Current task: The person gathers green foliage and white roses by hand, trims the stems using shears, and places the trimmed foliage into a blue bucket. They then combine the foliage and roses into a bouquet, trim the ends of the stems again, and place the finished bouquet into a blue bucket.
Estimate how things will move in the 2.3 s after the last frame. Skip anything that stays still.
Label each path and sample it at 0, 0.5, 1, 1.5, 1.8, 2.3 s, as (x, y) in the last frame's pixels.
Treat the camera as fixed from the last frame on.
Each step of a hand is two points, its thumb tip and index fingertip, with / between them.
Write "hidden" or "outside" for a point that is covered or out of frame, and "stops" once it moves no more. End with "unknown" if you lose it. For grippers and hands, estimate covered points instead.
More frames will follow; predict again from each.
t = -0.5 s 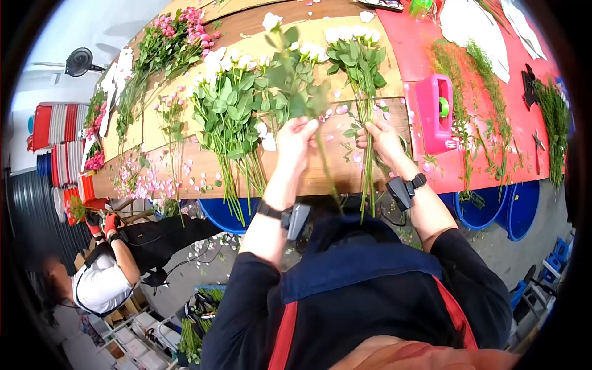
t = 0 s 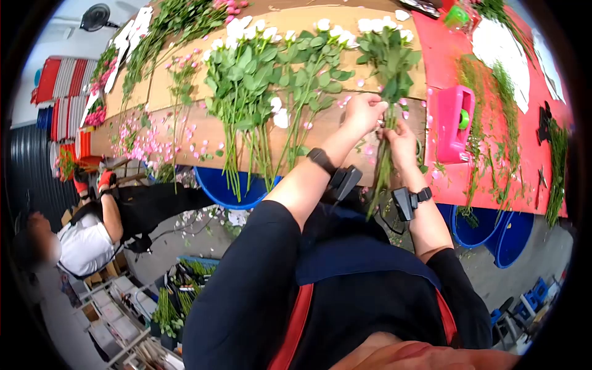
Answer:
small leafy bunch of white roses: (307, 88) (304, 93) (310, 88) (316, 88) (323, 88) (329, 95)
white rose with a long leafy stem: hidden hidden hidden hidden (227, 110) (241, 106)
left hand: (380, 104)/(377, 104) (294, 122)/(293, 124) (299, 111)/(302, 114) (315, 112)/(315, 116) (235, 128)/(231, 124) (242, 134)/(241, 131)
right hand: (384, 130)/(386, 117) (306, 129)/(312, 133) (308, 120)/(305, 123) (312, 127)/(309, 127) (324, 125)/(328, 123) (329, 136)/(340, 126)

